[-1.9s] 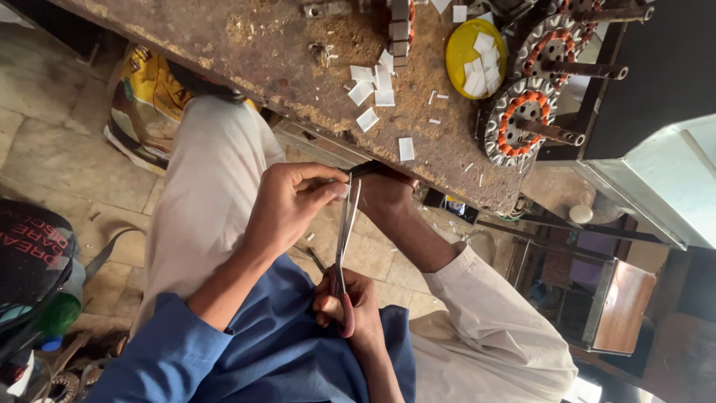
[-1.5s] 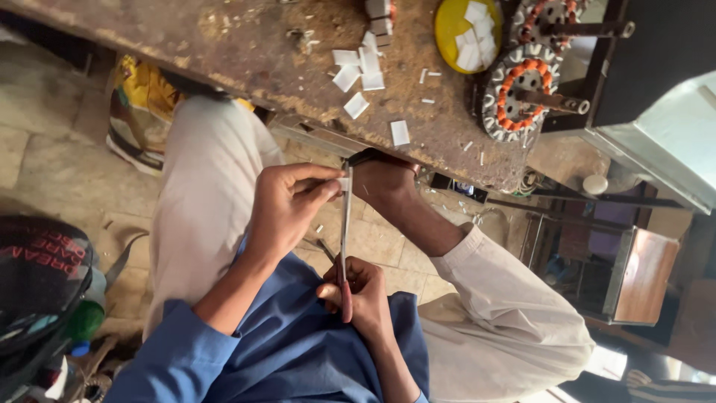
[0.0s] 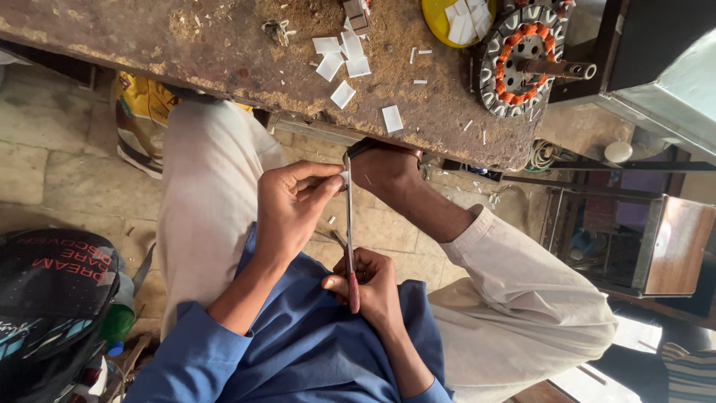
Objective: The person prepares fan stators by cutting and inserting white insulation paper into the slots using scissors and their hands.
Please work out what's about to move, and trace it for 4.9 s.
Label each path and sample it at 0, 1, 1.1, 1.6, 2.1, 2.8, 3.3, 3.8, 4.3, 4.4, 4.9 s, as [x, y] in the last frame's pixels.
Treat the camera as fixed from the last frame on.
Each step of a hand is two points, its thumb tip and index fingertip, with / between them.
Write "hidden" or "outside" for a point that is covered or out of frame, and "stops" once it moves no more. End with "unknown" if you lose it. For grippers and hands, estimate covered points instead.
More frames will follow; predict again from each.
red-handled scissors: [350, 244] [351, 245] [351, 243] [354, 244] [360, 237] [380, 238] [394, 241] [368, 243] [363, 239] stops
white insulation paper piece: [345, 179] [347, 179] [348, 179] [350, 182] [361, 197] hidden hidden hidden hidden hidden hidden
left hand: [340, 180]/[343, 170] [342, 181]/[345, 171] [343, 182]/[346, 172] [346, 182]/[345, 175] [357, 197]/[359, 190] [466, 49]/[472, 36] [474, 52]/[462, 49] [366, 175]/[362, 167] stops
right hand: [323, 281]/[337, 274] [323, 280]/[338, 275] [324, 279]/[338, 275] [326, 279]/[342, 279] [332, 272]/[347, 275] [353, 275]/[361, 270] [368, 270]/[370, 269] [350, 283]/[348, 272] [338, 274]/[345, 271] stops

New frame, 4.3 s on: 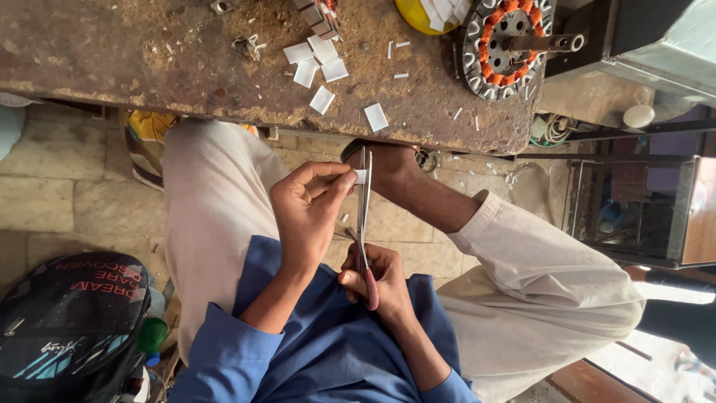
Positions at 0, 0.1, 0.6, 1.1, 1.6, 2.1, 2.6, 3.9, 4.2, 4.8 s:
white insulation paper piece: [359, 177] [359, 177] [363, 179] [366, 178] [363, 179] [364, 179] [369, 189] hidden hidden hidden
left hand: [352, 175]/[349, 169] [352, 175]/[349, 169] [354, 176]/[351, 171] [358, 177]/[353, 171] [356, 176]/[352, 172] [357, 178]/[352, 172] [362, 187]/[360, 182] [437, 11]/outside outside [420, 12]/outside
right hand: [338, 275]/[347, 272] [337, 275]/[347, 274] [335, 273]/[349, 270] [335, 274]/[350, 269] [334, 274]/[349, 270] [336, 274]/[354, 275] [341, 269]/[356, 271] [345, 262]/[350, 280] [353, 258]/[349, 277] [351, 261]/[355, 277]

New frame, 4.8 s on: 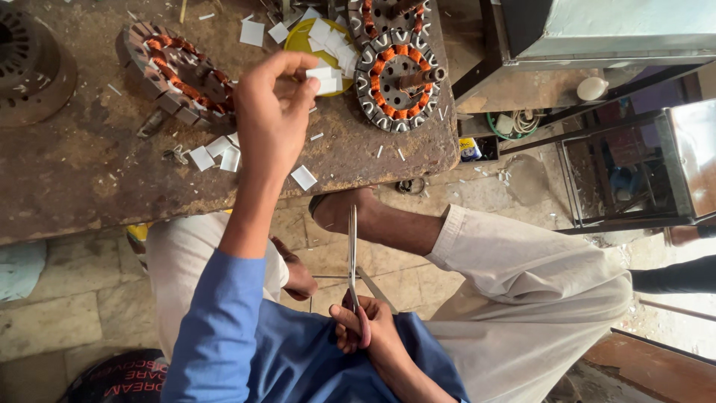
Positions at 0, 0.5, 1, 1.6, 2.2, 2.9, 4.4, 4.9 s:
red-handled scissors: [352, 285] [351, 291] [336, 301] [335, 294] [337, 290] [338, 290] [351, 283] [331, 290]
white insulation paper piece: [319, 74] [319, 92] [300, 238] [297, 243] [299, 244] [302, 243] hidden hidden
white insulation paper piece: [329, 85] [317, 112] [317, 112] [317, 112] [317, 112] [317, 112] [324, 216] [304, 231]
left hand: [315, 81]/[317, 63] [312, 98]/[311, 79] [298, 241]/[294, 229] [297, 244]/[295, 239] [301, 246]/[297, 240] [306, 248]/[304, 241] [319, 220]/[317, 209] [295, 234]/[295, 223]
right hand: [333, 307]/[343, 321] [331, 318]/[343, 329] [327, 351]/[333, 340] [318, 340]/[332, 329] [318, 336]/[334, 325] [320, 335]/[337, 330] [325, 316]/[337, 317] [312, 326]/[334, 319]

